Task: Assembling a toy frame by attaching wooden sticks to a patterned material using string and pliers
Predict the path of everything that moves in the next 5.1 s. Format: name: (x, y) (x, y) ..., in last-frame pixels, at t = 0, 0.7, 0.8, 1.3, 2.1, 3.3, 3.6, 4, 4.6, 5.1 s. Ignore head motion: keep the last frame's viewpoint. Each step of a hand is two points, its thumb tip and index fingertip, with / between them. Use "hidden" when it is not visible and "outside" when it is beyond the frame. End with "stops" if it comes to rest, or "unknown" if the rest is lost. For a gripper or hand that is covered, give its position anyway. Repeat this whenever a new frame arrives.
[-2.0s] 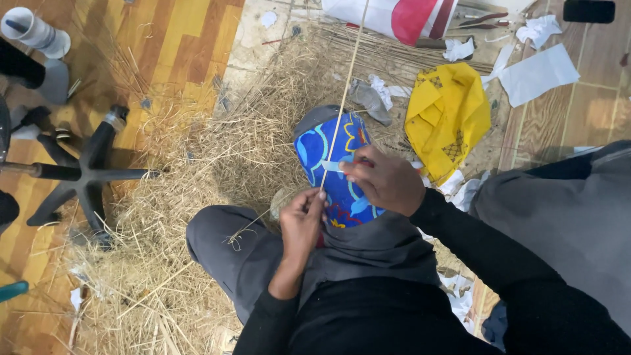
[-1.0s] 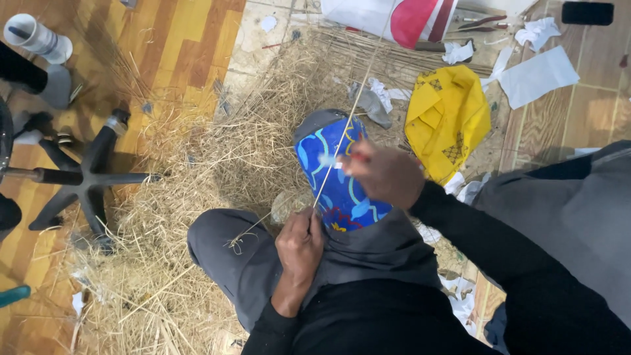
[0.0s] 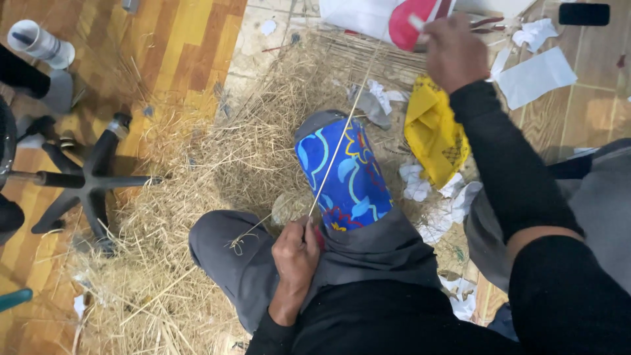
thin bamboo stick: (351, 114) (345, 107) (346, 107) (347, 110) (344, 109) (368, 111) (373, 100) (389, 84) (365, 97) (362, 105)
red utility knife: (436, 32) (362, 179) (357, 188) (356, 169) (350, 178) (382, 146) (379, 149) (376, 158) (366, 161) (359, 170)
left hand: (309, 225)/(307, 222) (322, 201)/(330, 204) (324, 201)/(332, 203) (324, 203)/(332, 206) (320, 214)/(327, 217) (320, 233)/(319, 226) (325, 216)/(325, 210) (336, 183)/(340, 185) (325, 203)/(334, 208) (321, 209)/(328, 214)
right hand: (434, 39)/(428, 32) (361, 186)/(351, 176) (352, 197)/(346, 189) (355, 178)/(350, 174) (346, 180)/(347, 177) (360, 147)/(352, 148) (358, 148)/(351, 148) (352, 155)/(353, 156) (354, 168)/(356, 141) (350, 179)/(355, 174)

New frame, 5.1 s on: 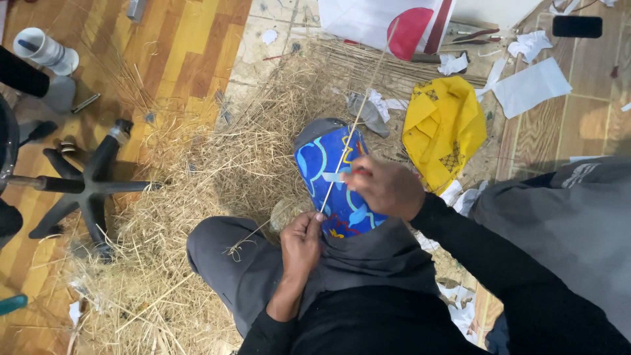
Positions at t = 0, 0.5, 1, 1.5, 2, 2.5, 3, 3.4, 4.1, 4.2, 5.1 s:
thin bamboo stick: (361, 112) (354, 115) (350, 123) (347, 130) (342, 112) (378, 99) (385, 106) (373, 118) (322, 201) (322, 202) (336, 179)
red utility knife: (357, 177) (364, 157) (370, 147) (371, 130) (415, 52) (396, 115) (421, 89) (407, 105) (365, 172) (372, 151) (374, 163)
left hand: (319, 215)/(326, 220) (317, 218)/(325, 223) (314, 226)/(322, 229) (309, 233)/(314, 232) (306, 227)/(305, 220) (322, 216)/(320, 209) (319, 226)/(318, 220) (326, 210)/(325, 205) (313, 222)/(312, 213) (314, 223)/(311, 214) (320, 225)/(329, 226)
right hand: (348, 185)/(353, 181) (353, 166)/(354, 166) (358, 155)/(359, 151) (369, 127)/(365, 127) (412, 55)/(410, 50) (379, 106)/(373, 105) (410, 75)/(400, 76) (394, 92)/(389, 90) (358, 178)/(353, 167) (371, 153)/(362, 142) (351, 169)/(347, 171)

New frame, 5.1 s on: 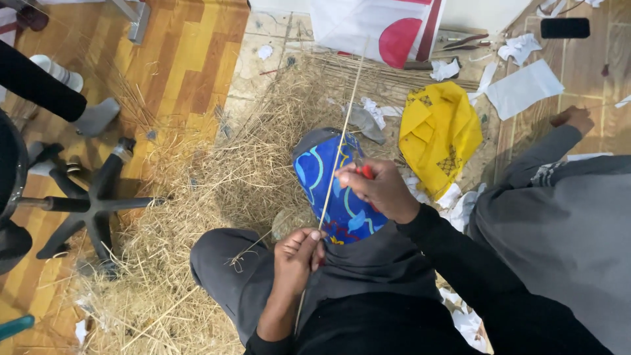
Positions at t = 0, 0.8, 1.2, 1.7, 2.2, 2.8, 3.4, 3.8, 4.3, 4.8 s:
thin bamboo stick: (330, 189) (346, 169) (341, 175) (336, 182) (334, 184) (334, 176) (331, 189) stops
red utility knife: (366, 173) (376, 141) (369, 149) (356, 187) (350, 184) (352, 189) (359, 166) (349, 183) (360, 175) (351, 189)
left hand: (316, 235)/(324, 235) (328, 222)/(334, 220) (328, 219)/(334, 219) (322, 225)/(328, 224) (320, 231)/(327, 230) (324, 209)/(330, 212) (321, 225)/(326, 227) (322, 231)/(326, 233) (320, 233)/(320, 234) (320, 231)/(320, 235)
right hand: (345, 179)/(341, 181) (355, 135)/(358, 140) (343, 155)/(350, 157) (351, 197)/(353, 191) (350, 191)/(342, 188) (348, 197)/(345, 193) (352, 177)/(352, 178) (353, 189)/(343, 192) (356, 186)/(354, 187) (348, 197)/(340, 191)

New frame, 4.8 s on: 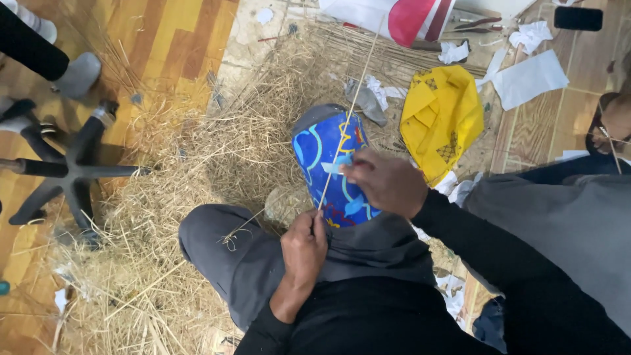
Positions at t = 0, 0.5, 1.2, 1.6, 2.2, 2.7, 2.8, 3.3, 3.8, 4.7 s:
thin bamboo stick: (333, 168) (330, 170) (327, 182) (326, 184) (327, 188) (317, 182) (325, 179) (313, 176) (248, 214) (134, 209)
red utility knife: (355, 169) (364, 151) (360, 161) (364, 145) (373, 130) (374, 131) (364, 127) (364, 105) (347, 108) (344, 130)
left hand: (320, 211)/(320, 216) (319, 213)/(321, 216) (315, 217)/(319, 226) (313, 221)/(318, 225) (313, 233)/(317, 238) (306, 235)/(310, 239) (310, 236)/(315, 238) (288, 253)/(293, 247) (246, 223)/(250, 219) (205, 179)/(212, 180)
right hand: (352, 177)/(343, 171) (353, 161)/(350, 155) (357, 172)/(353, 168) (354, 157)/(351, 150) (363, 132)/(376, 134) (357, 136)/(348, 133) (346, 132)/(341, 137) (343, 102)/(343, 106) (325, 107)/(324, 115) (333, 132)/(331, 125)

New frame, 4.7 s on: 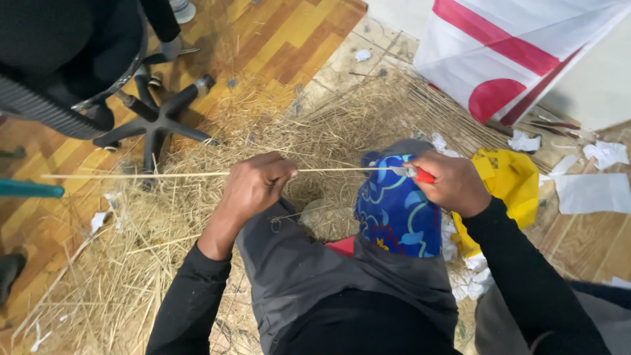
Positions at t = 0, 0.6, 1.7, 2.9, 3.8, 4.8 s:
thin bamboo stick: (227, 174) (261, 165) (322, 106) (324, 98) stops
red utility knife: (422, 175) (445, 161) (498, 141) (480, 150) (476, 153) (472, 155)
left hand: (293, 171)/(297, 174) (258, 168)/(264, 162) (170, 165)/(169, 169) (187, 164)/(187, 174) (189, 167)/(189, 176) (193, 168)/(189, 176)
right hand: (411, 173)/(411, 167) (446, 162)/(444, 150) (498, 137)/(497, 131) (480, 148)/(483, 147) (475, 151)/(478, 150) (468, 149)/(475, 149)

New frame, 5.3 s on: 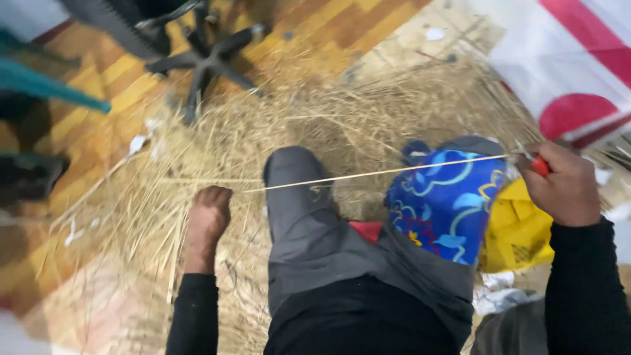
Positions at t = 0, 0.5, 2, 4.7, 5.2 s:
red utility knife: (538, 165) (418, 117) (533, 151) (487, 164) (485, 143)
left hand: (226, 202)/(230, 191) (216, 305)/(212, 301) (267, 191)/(243, 174) unknown
right hand: (524, 163)/(530, 153) (402, 118)/(399, 108) (507, 136)/(506, 134) (478, 157)/(482, 155) (479, 145)/(486, 141)

